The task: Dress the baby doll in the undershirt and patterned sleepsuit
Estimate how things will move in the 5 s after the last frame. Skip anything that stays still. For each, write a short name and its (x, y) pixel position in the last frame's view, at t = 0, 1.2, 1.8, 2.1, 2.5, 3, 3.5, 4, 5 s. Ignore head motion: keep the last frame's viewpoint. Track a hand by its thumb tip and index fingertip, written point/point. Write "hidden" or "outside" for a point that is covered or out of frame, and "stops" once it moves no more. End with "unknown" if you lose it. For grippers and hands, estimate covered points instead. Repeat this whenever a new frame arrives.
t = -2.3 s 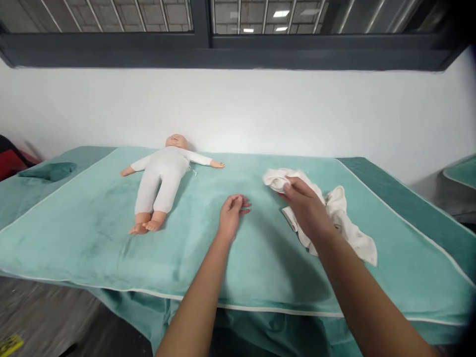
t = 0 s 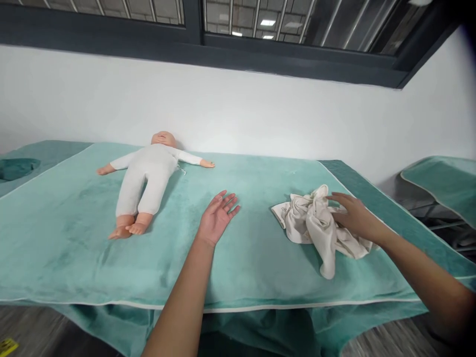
white patterned baby shirt: (312, 223) (243, 228) (238, 224) (235, 230) (255, 233) (263, 224) (243, 211) (237, 231) (235, 202)
left hand: (224, 198)/(226, 193) (216, 197)/(218, 198) (182, 190)/(185, 197) (171, 193)/(174, 190) (233, 223)/(237, 200) (211, 202)/(212, 199) (152, 191)/(160, 175) (186, 205)/(189, 195) (212, 189)/(209, 177)
right hand: (328, 206)/(323, 194) (232, 201)/(228, 190) (292, 220)/(281, 209) (261, 210)/(263, 215) (268, 202)/(264, 202) (306, 196)/(298, 189) (319, 193)/(304, 184) (274, 204)/(266, 195) (255, 194)/(244, 175)

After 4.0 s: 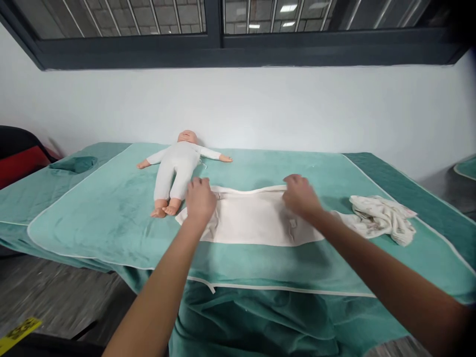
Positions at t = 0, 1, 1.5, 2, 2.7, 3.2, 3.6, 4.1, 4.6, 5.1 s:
white patterned baby shirt: (253, 216) (251, 191) (251, 184) (252, 183) (251, 188) (251, 187) (254, 187) stops
left hand: (207, 191)/(210, 183) (229, 179)/(227, 169) (235, 170)/(227, 161) (242, 168)/(232, 156) (240, 171)/(230, 166) (241, 177)/(230, 171) (240, 189)/(234, 184) (236, 192)/(237, 191) stops
right hand: (289, 192)/(281, 185) (270, 184)/(260, 166) (265, 173)/(262, 159) (262, 172)/(267, 156) (261, 173)/(262, 168) (258, 183)/(258, 175) (271, 214)/(268, 203) (274, 209)/(274, 208) (275, 208)/(278, 211) (304, 183)/(308, 188)

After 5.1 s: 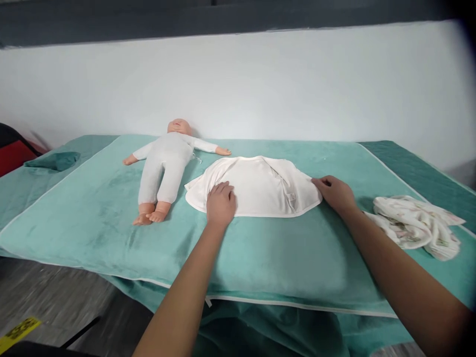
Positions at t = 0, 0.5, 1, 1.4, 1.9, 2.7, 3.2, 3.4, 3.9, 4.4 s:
left hand: (231, 192)/(235, 188) (230, 193)/(235, 189) (229, 193)/(234, 189) (223, 193)/(230, 186) (213, 195)/(211, 186) (216, 197)/(219, 188) (220, 195)/(220, 189) (219, 196)/(219, 190) stops
right hand: (314, 181)/(319, 186) (333, 168)/(337, 162) (321, 179)/(317, 179) (258, 179)/(256, 171) (225, 168)/(227, 163) (230, 166)/(228, 164) (245, 171)/(246, 164) (250, 172)/(251, 164) (249, 179)/(253, 169) (224, 165)/(229, 160)

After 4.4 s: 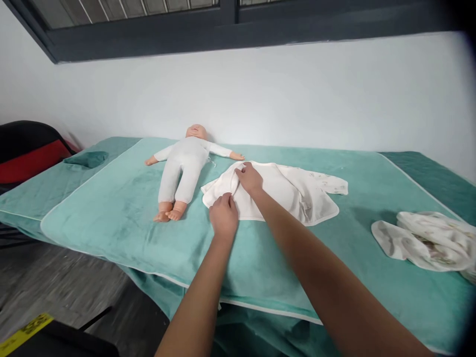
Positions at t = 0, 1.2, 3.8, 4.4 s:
baby doll: (185, 160) (185, 160) (272, 185) (276, 197)
white patterned baby shirt: (271, 191) (270, 192) (313, 202) (313, 202)
left hand: (230, 198)/(232, 196) (229, 196)/(231, 206) (263, 183)/(247, 170) (258, 191)/(254, 184)
right hand: (239, 169)/(243, 164) (232, 182)/(238, 171) (274, 138)/(277, 144) (232, 167)/(233, 157)

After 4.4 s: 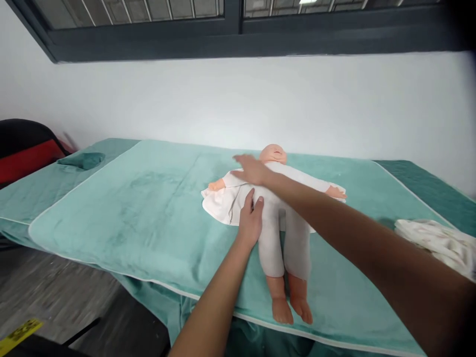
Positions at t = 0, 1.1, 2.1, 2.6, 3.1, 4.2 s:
baby doll: (280, 203) (288, 193) (290, 195) (274, 192) (282, 198) (282, 198)
white patterned baby shirt: (229, 203) (248, 206) (245, 203) (301, 213) (259, 179) (251, 197)
left hand: (261, 197)/(256, 190) (224, 180)/(226, 184) (225, 181)/(223, 181) (241, 164)/(242, 165) (275, 191)/(278, 190) (217, 200)/(218, 190)
right hand: (234, 173)/(235, 162) (234, 183)/(238, 181) (304, 174)/(306, 170) (285, 181)/(287, 168) (284, 183)/(284, 172) (323, 178)/(324, 175)

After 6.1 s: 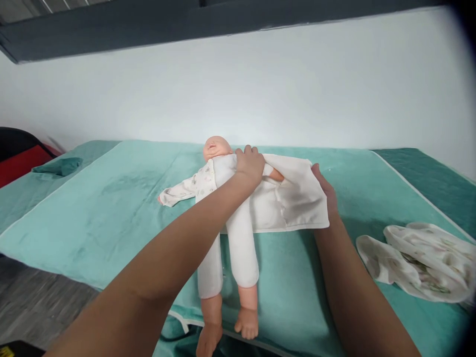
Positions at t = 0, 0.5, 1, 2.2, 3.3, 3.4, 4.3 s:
white patterned baby shirt: (279, 200) (259, 197) (233, 198) (214, 204) (233, 198) (235, 198) (238, 196)
left hand: (258, 174)/(260, 163) (240, 165)/(248, 167) (210, 213)/(217, 202) (187, 228)/(189, 220) (154, 203)/(158, 192) (155, 198)/(158, 193) (158, 200)/(158, 188)
right hand: (312, 165)/(290, 167) (268, 221)/(252, 190) (266, 219)/(250, 207) (223, 193)/(233, 199) (306, 225)/(311, 216) (302, 208)/(312, 197) (305, 193)/(316, 182)

